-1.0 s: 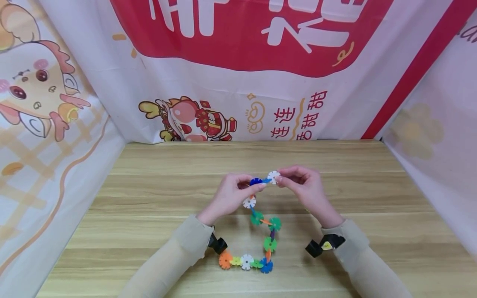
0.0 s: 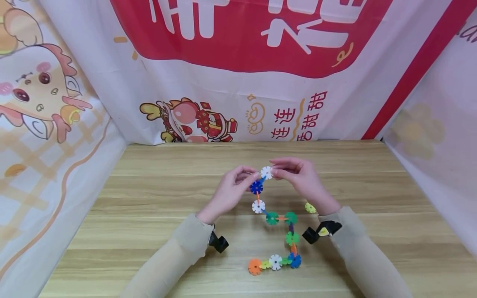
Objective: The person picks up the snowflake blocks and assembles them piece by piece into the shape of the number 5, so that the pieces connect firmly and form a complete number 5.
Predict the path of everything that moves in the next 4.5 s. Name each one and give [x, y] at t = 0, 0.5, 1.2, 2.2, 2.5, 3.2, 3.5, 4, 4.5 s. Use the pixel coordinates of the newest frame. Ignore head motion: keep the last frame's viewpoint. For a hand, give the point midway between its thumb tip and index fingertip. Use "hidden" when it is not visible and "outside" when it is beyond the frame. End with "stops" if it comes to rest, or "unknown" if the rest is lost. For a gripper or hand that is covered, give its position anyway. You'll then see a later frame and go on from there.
blue snowflake block: hidden [309, 192] [303, 190] [265, 175] stops
right hand: [268, 165] [286, 170] [298, 188] [266, 175] [265, 175] [268, 175] [268, 174] [266, 175] [264, 176]

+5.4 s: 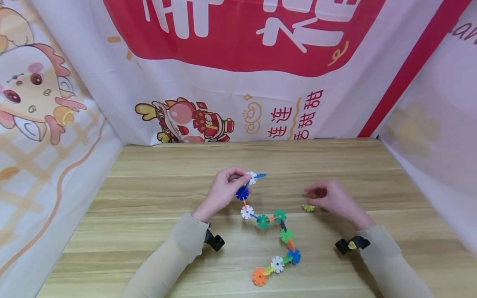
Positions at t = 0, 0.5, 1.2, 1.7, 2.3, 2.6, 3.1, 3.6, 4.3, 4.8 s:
yellow snowflake block: [309, 207] [303, 200] [276, 174] [274, 174] [274, 174] [273, 175] [270, 176] [270, 177] [269, 173] [265, 172]
left hand: [246, 176] [248, 176] [251, 176] [250, 177] [250, 177] [250, 177] [257, 182] [258, 184] [255, 180] [248, 176]
right hand: [300, 196] [299, 197] [275, 172] [273, 171] [274, 171] [273, 172] [270, 173] [270, 175] [278, 173] [279, 241]

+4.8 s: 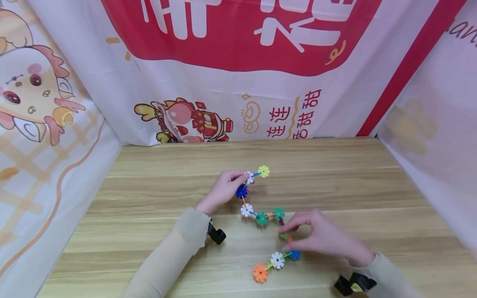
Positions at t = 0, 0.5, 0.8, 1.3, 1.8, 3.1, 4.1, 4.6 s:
multicolored snowflake block chain: [266, 218] [265, 219] [265, 219] [264, 217] [263, 211] [267, 193] [255, 180] [254, 181]
blue snowflake block: [256, 175] [255, 177] [255, 178] [255, 180] [256, 183] [263, 212] [252, 210] [249, 208]
yellow snowflake block: [263, 171] [262, 175] [262, 176] [261, 180] [263, 185] [272, 215] [244, 213] [241, 207]
left hand: [247, 175] [246, 178] [246, 179] [244, 176] [245, 179] [247, 192] [239, 162] [231, 152]
right hand: [277, 239] [277, 259] [277, 257] [276, 251] [275, 227] [275, 158] [252, 163] [266, 175]

